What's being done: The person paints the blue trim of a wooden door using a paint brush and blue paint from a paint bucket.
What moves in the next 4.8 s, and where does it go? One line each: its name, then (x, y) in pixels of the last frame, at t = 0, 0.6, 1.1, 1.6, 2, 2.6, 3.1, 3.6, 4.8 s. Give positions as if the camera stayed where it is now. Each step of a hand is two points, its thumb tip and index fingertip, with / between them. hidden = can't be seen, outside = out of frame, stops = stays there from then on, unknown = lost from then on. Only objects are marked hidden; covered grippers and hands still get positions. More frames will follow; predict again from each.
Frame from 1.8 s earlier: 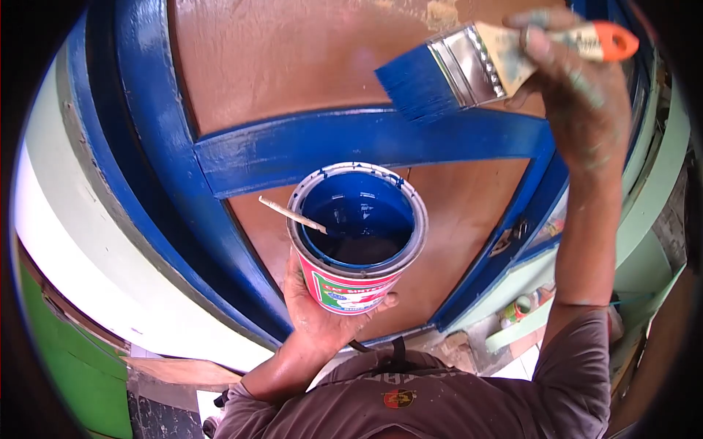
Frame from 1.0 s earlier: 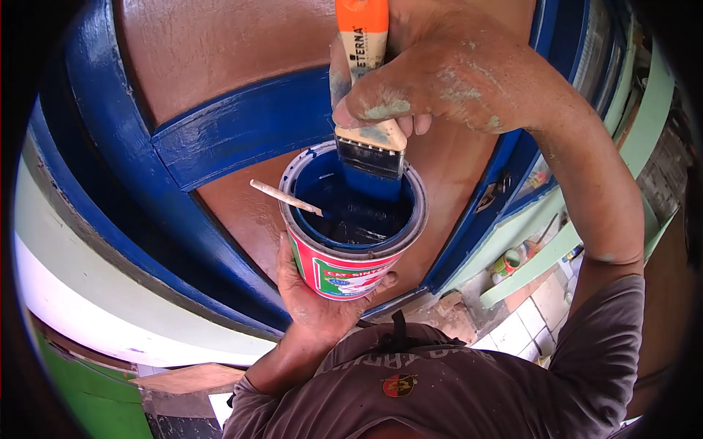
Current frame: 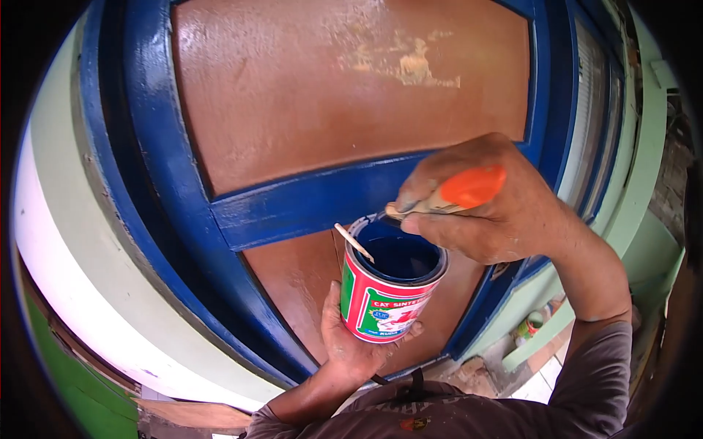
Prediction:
paint brush with orange-tipped handle: (423, 203) (440, 172) (470, 151) (471, 91) outside outside outside outside outside
red-labelled can of blue paint with stir stick: (390, 280) (392, 261) (399, 243) (392, 246) (362, 287) (343, 307) (343, 308) (347, 304) (407, 288)
left hand: (326, 281)/(389, 271) (329, 262)/(395, 251) (342, 243)/(409, 227) (330, 249)/(398, 231) (302, 289)/(368, 278) (288, 305)/(347, 300) (290, 303)/(347, 303) (293, 298)/(354, 297) (359, 282)/(416, 275)
right hand: (416, 224)/(413, 208) (469, 146)/(450, 148) (503, 138)/(477, 134) (509, 95)/(482, 86) outside outside outside outside outside

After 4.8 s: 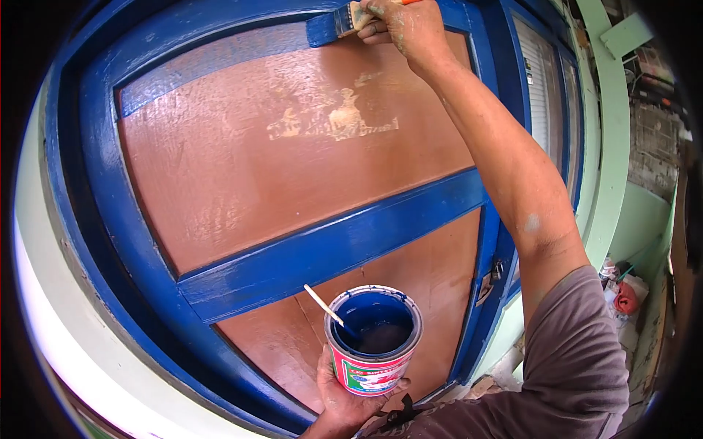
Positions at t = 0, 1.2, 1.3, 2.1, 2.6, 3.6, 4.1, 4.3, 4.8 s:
paint brush with orange-tipped handle: (358, 15) (482, 39) (482, 39) (493, 81) (498, 112) (506, 162) (463, 167) (410, 187) (270, 181)
red-labelled can of blue paint with stir stick: (372, 341) (439, 309) (438, 311) (434, 308) (424, 301) (429, 314) (400, 341) (373, 351) (318, 347)
left hand: (323, 342)/(381, 327) (400, 310)/(449, 294) (400, 312)/(448, 296) (403, 311)/(446, 296) (394, 304)/(440, 291) (395, 319)/(444, 302) (352, 342)/(400, 326) (315, 349)/(367, 334) (265, 338)/(314, 337)
right hand: (369, 2)/(362, 8) (493, 35)/(495, 38) (492, 34)/(493, 36) (488, 68)/(485, 58) (492, 114)/(488, 104) (504, 163)/(502, 159) (461, 166)/(460, 165) (406, 187)/(409, 186) (263, 193)/(270, 188)

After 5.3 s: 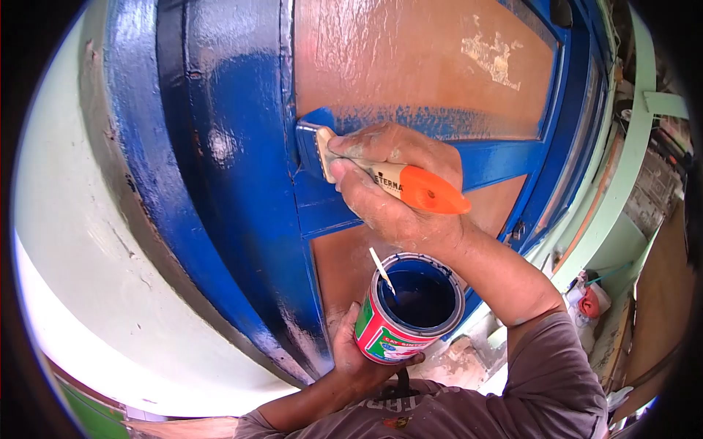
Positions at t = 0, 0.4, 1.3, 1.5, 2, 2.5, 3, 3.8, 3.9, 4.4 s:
paint brush with orange-tipped handle: (351, 165) outside (376, 60) (370, 137) (385, 9) (586, 111) (547, 281) (578, 260) (591, 230) (594, 189)
red-labelled can of blue paint with stir stick: (410, 308) (417, 315) (412, 312) (409, 313) (407, 316) (410, 319) (445, 333) (507, 319) (509, 312) (474, 310)
left hand: (350, 301)/(402, 299) (360, 309)/(407, 300) (350, 308)/(404, 300) (350, 309)/(404, 302) (351, 314)/(410, 302) (365, 321)/(432, 302) (415, 342)/(460, 321) (491, 323)/(516, 304) (492, 318)/(518, 298) (446, 312)/(480, 299)
right hand: (336, 172)/(346, 157) outside (395, 85)/(364, 59) (397, 159)/(365, 131) (400, 39)/(372, 24) (566, 139)/(591, 89) (532, 307)/(552, 278) (572, 275)/(587, 255) (583, 247)/(592, 228) (607, 178)/(597, 173)

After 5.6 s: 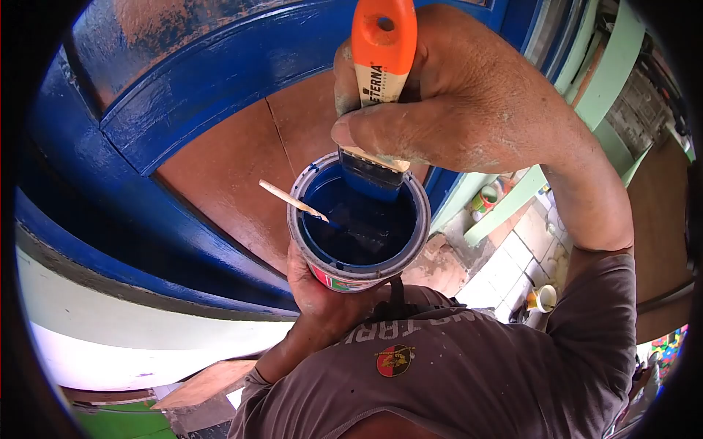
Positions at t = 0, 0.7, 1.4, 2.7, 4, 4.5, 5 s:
paint brush with orange-tipped handle: (376, 137) (419, 151) (412, 165) outside hidden hidden outside
red-labelled can of blue paint with stir stick: (357, 223) (343, 227) (345, 222) (289, 182) (275, 238) (281, 230) (306, 201)
left hand: (298, 230)/(348, 205) (312, 229)/(366, 207) (315, 218)/(377, 200) (214, 215)/(336, 163) (233, 235)/(298, 215) (238, 230)/(312, 208) (264, 202)/(344, 182)
right hand: (347, 143)/(364, 133) (401, 145)/(410, 135) (437, 144)/(427, 138) outside unknown

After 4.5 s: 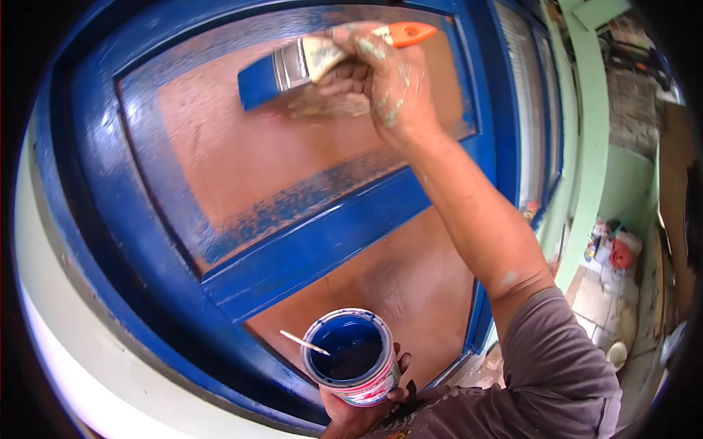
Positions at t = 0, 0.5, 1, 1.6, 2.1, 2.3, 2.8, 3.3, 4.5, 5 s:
paint brush with orange-tipped handle: (324, 56) (401, 60) (401, 18) (423, 13) (439, 15) (431, 14) (430, 18) (389, 38) (427, 34) (324, 37)
red-labelled can of blue paint with stir stick: (351, 358) (369, 336) (384, 332) (390, 328) (390, 329) (385, 332) (400, 320) (407, 320) (411, 319) (392, 326)
left hand: (317, 359)/(375, 341) (338, 338)/(396, 319) (344, 340)/(406, 317) (352, 333)/(415, 313) (362, 334)/(417, 313) (360, 342)/(402, 317) (377, 329)/(417, 307) (385, 330)/(422, 308) (383, 326)/(422, 308) (363, 337)/(409, 316)
right hand: (342, 35)/(330, 32) (423, 49)/(407, 46) (416, 7)/(408, 13) outside/(426, 3) (440, 3)/(442, 9) (431, 5)/(439, 13) (435, 25)/(431, 19) (400, 51)/(394, 41) (429, 47)/(420, 34) (342, 55)/(327, 40)

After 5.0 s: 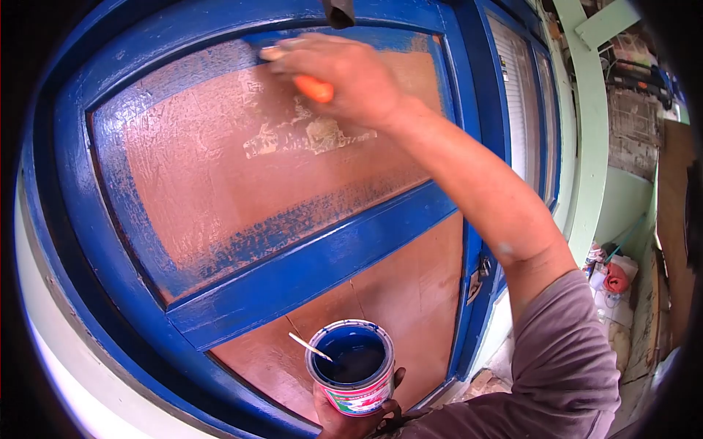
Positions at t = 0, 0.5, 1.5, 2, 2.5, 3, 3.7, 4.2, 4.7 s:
paint brush with orange-tipped handle: (281, 61) (304, 53) (270, 32) (283, 31) (375, 87) (391, 217) (320, 328) (314, 332) (340, 334)
red-labelled can of blue paint with stir stick: (351, 367) (346, 371) (335, 378) (340, 380) (329, 377) (337, 377) (343, 375) (342, 374) (336, 375)
left hand: (321, 374)/(371, 358) (305, 367)/(363, 359) (296, 374)/(354, 366) (298, 376)/(357, 368) (293, 380)/(349, 366) (296, 379)/(353, 366) (292, 383)/(343, 363) (293, 378)/(339, 360) (295, 380)/(353, 361)
right hand: (303, 81)/(283, 65) (304, 63)/(303, 50) (271, 53)/(272, 42) (276, 41)/(279, 33) (371, 77)/(377, 68) (365, 163)/(382, 159) (279, 294)/(292, 280) (292, 316)/(292, 309) (323, 331)/(337, 328)

